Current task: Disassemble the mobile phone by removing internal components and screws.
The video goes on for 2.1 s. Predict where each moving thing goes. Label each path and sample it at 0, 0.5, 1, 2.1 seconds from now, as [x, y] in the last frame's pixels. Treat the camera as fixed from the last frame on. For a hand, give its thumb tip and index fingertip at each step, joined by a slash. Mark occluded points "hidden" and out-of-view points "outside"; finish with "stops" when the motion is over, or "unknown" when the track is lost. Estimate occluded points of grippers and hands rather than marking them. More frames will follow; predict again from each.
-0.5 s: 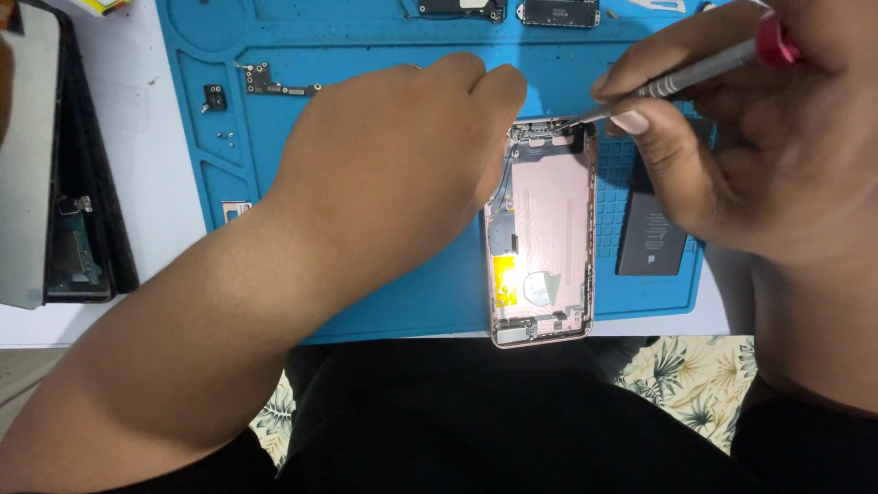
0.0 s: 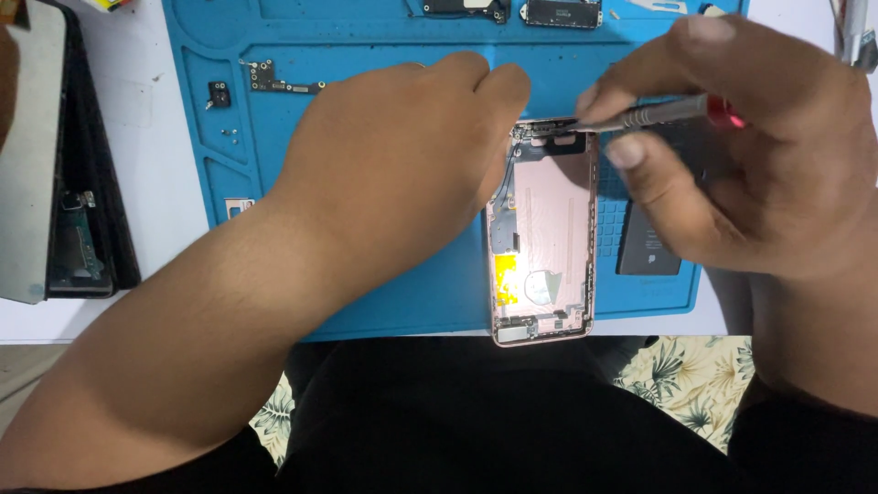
silver precision screwdriver with red cap: [652, 115] [673, 103] [636, 105] [561, 139]
right hand: [612, 141]/[604, 106] [624, 124]/outside [599, 122]/outside [565, 161]/[592, 82]

